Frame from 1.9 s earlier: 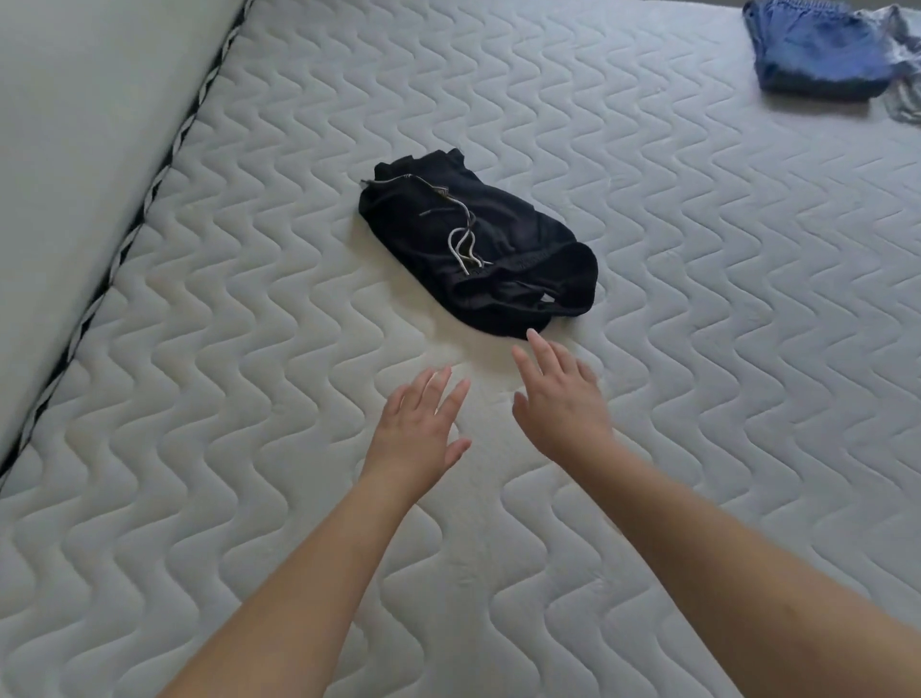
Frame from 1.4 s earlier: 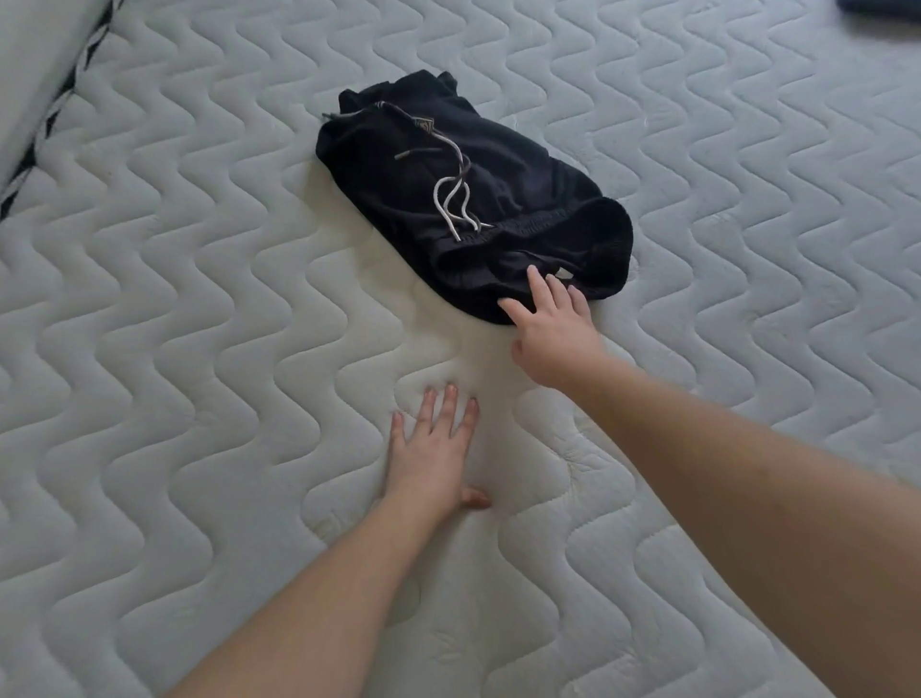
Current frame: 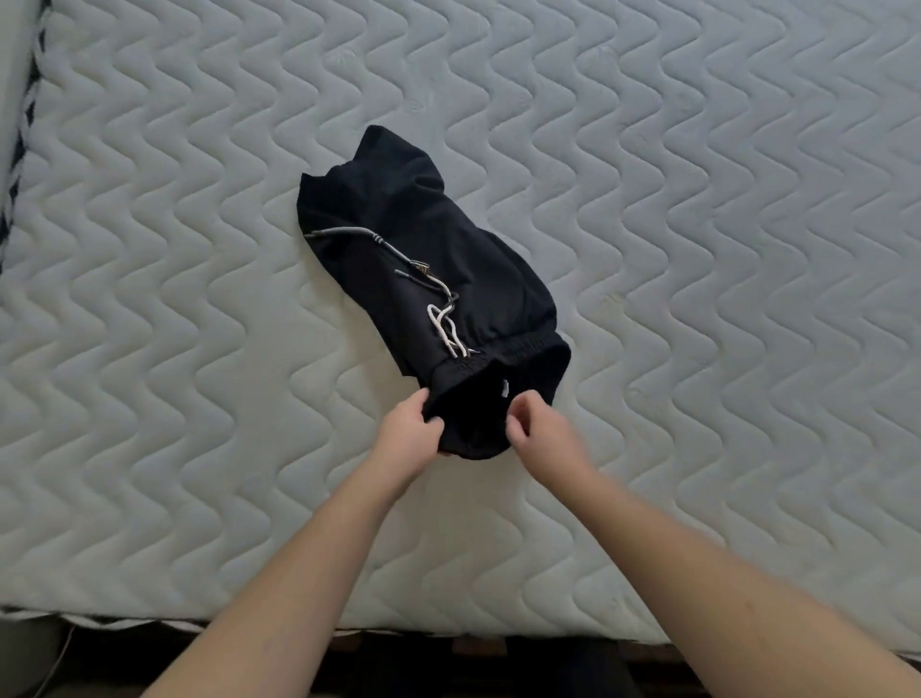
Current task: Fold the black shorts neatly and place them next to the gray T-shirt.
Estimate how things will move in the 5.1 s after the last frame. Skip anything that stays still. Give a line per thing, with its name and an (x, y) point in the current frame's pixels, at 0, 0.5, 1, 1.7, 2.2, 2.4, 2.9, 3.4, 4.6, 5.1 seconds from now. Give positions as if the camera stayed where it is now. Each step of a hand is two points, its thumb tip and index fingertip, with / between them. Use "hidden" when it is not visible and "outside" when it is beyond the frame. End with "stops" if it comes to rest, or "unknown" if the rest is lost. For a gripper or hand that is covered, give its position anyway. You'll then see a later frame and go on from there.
black shorts: (439, 288) (420, 398) (452, 447) (522, 587) (553, 496) (489, 525) (500, 684) (512, 589) (593, 449) (563, 476)
left hand: (428, 422)/(442, 402) (395, 475)/(412, 460) (249, 476)/(287, 446) unknown
right hand: (508, 419)/(512, 415) (503, 459)/(498, 453) (690, 469)/(666, 424) outside unknown

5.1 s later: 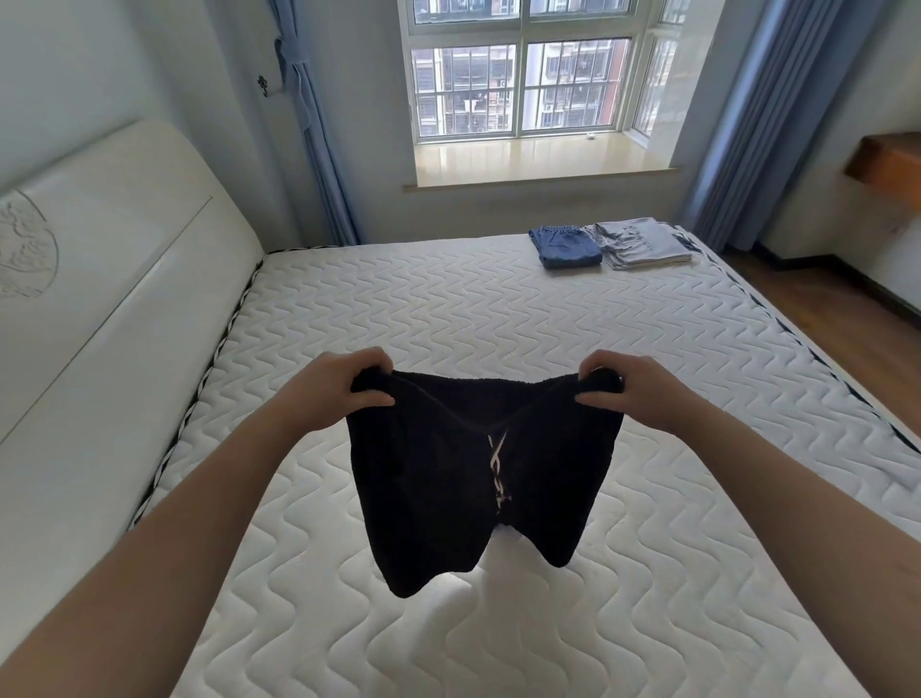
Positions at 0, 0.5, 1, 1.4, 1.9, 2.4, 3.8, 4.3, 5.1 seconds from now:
black shorts: (482, 468) (484, 459) (495, 466) (494, 449) (492, 446) (488, 465) (504, 459) (487, 492) (536, 432)
left hand: (391, 399)/(385, 383) (376, 368)/(361, 366) (375, 345)/(383, 346) (426, 357)/(425, 356) (481, 370)/(483, 349) (488, 367)/(486, 340) (485, 422)/(486, 331) (474, 427)/(500, 380) (522, 400)/(531, 377)
right hand: (577, 398)/(580, 383) (584, 404)/(597, 396) (593, 360)/(569, 368) (562, 355)/(546, 361) (495, 377)/(485, 355) (500, 393)/(506, 368) (486, 400)/(492, 358) (499, 414)/(508, 389) (601, 439)/(578, 453)

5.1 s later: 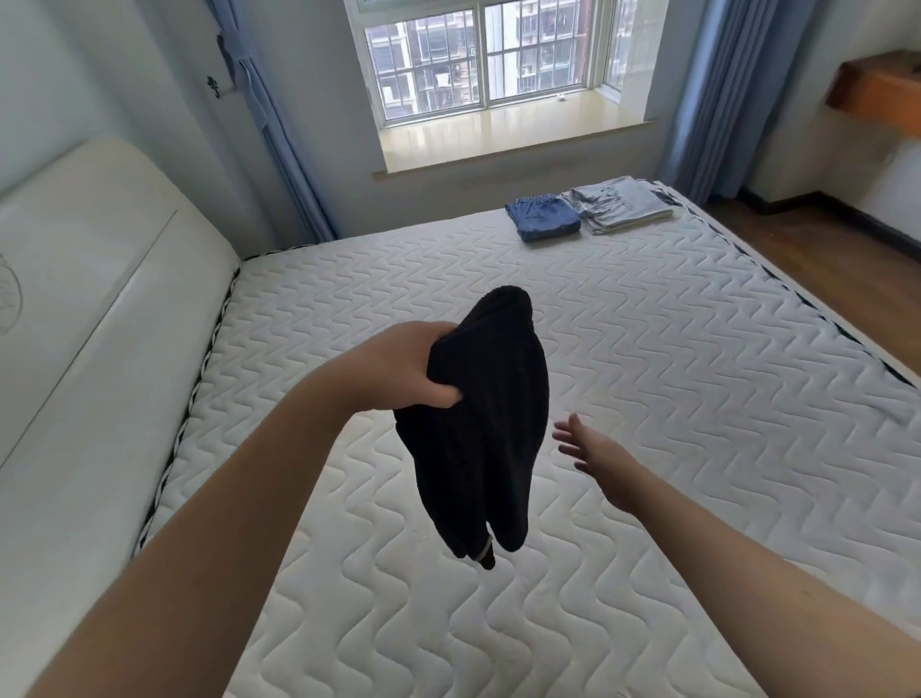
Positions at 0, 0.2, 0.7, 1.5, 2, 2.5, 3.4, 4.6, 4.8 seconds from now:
black shorts: (482, 420) (501, 393) (512, 386) (494, 396) (527, 401) (561, 438) (560, 487) (371, 579) (351, 568)
left hand: (464, 389)/(472, 364) (470, 361)/(484, 329) (468, 326)/(478, 306) (429, 344)/(443, 315) (418, 390)/(420, 354) (443, 460)/(435, 442) (438, 530)/(457, 505) (281, 660)/(272, 644) (250, 638)/(240, 629)
right hand: (569, 414)/(551, 429) (576, 418)/(557, 437) (591, 413)/(564, 453) (581, 423)/(558, 426) (649, 375)/(639, 361) (672, 376)/(661, 364) (657, 412)/(659, 406) (429, 481)/(425, 476) (395, 473)/(388, 470)

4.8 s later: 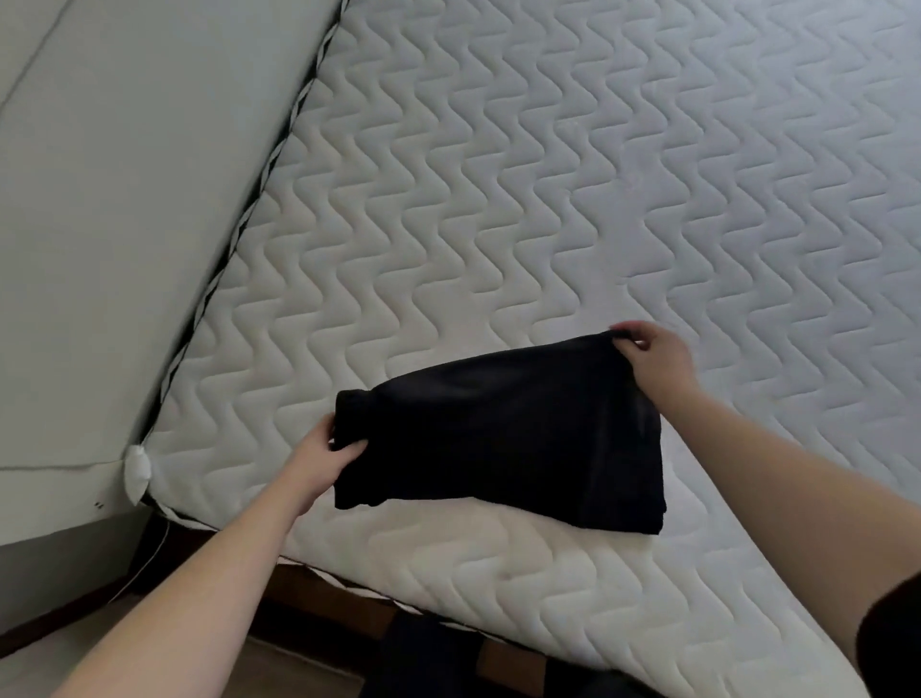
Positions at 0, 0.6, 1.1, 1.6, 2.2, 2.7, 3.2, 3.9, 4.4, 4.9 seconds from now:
black shorts: (511, 432) (487, 391) (482, 395) (511, 393) (511, 394) (510, 392) (508, 389) (487, 411) stops
left hand: (368, 440)/(357, 420) (340, 372)/(319, 347) (492, 398)/(501, 375) (574, 325)/(589, 297) (567, 327)/(576, 301) (554, 315)/(540, 293) (534, 313)/(528, 300) (505, 402)/(530, 379) (504, 430)/(528, 402) (520, 421)/(519, 412)
right hand: (613, 343)/(604, 334) (549, 303)/(550, 285) (614, 382)/(621, 372) (649, 369)/(639, 368) (631, 349)/(634, 349) (610, 354)/(624, 346) (633, 351)/(633, 345) (646, 418)/(630, 391) (621, 445)/(630, 415) (628, 390)/(636, 391)

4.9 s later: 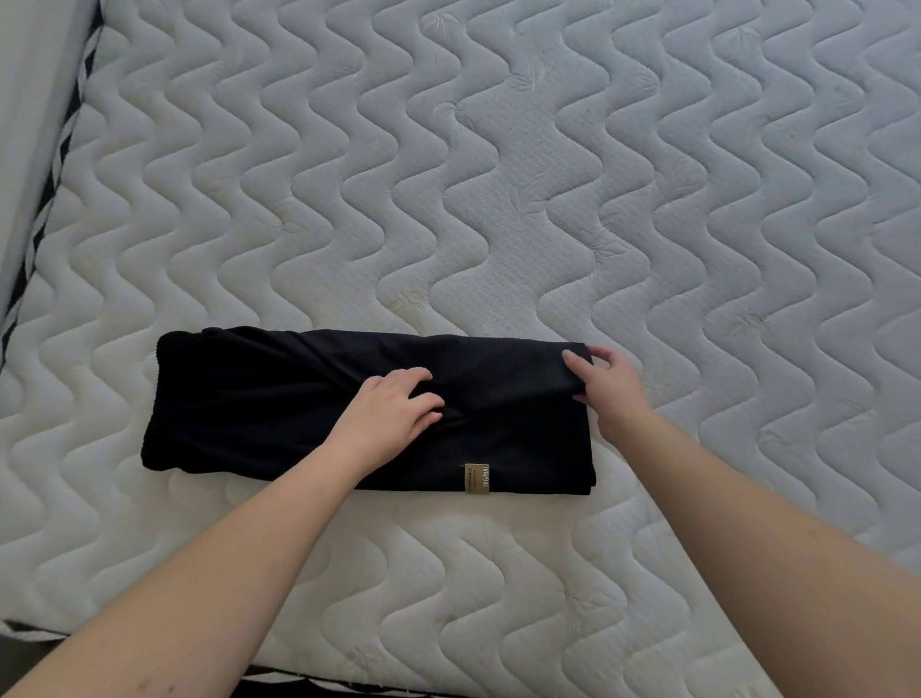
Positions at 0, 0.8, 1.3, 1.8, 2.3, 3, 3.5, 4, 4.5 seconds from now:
black shorts: (374, 412) (376, 409) (376, 409) (376, 409) (376, 409) (393, 411) (540, 417) (543, 415) (491, 412)
left hand: (431, 415)/(431, 403) (413, 369)/(402, 326) (340, 396)/(321, 350) (293, 375)/(289, 329) (287, 379)/(269, 333) (480, 462)/(468, 398) (623, 469)/(616, 402) (617, 472)/(612, 407) (568, 431)/(585, 412)
right hand: (564, 346)/(577, 345) (450, 354)/(458, 313) (533, 364)/(567, 326) (336, 375)/(347, 330) (541, 378)/(564, 343) (587, 376)/(597, 377) (750, 398)/(755, 409) (766, 398)/(750, 380) (632, 377)/(615, 344)

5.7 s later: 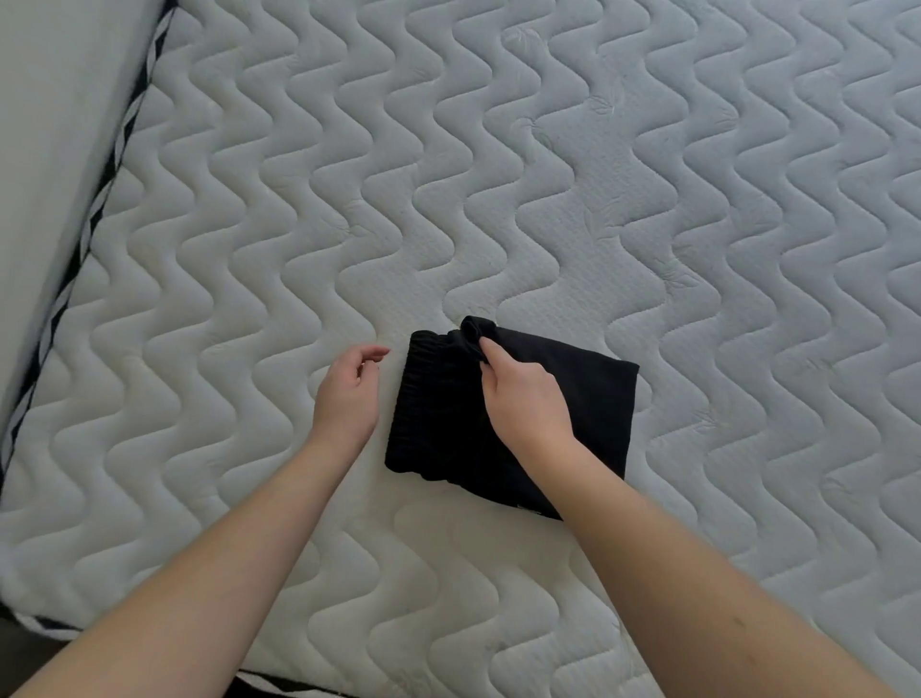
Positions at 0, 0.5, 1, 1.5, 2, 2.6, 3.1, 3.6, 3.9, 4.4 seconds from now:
black shorts: (511, 420) (499, 413) (495, 423) (542, 395) (628, 392) (600, 413) (595, 416) (595, 421) (630, 456) outside
left hand: (369, 362)/(388, 349) (367, 357)/(409, 370) (456, 380)/(422, 351) (481, 373)/(483, 340) (525, 429)/(555, 388) (554, 435)/(501, 419) (528, 433)/(495, 389) (553, 406)/(525, 382) (580, 443)/(564, 411) outside/(807, 618)
right hand: (485, 356)/(480, 339) (412, 363)/(411, 340) (583, 378)/(596, 380) (641, 379)/(650, 354) (737, 439)/(742, 404) (656, 455)/(654, 461) (700, 451)/(743, 453) (666, 407)/(678, 401) (712, 456)/(725, 427) outside

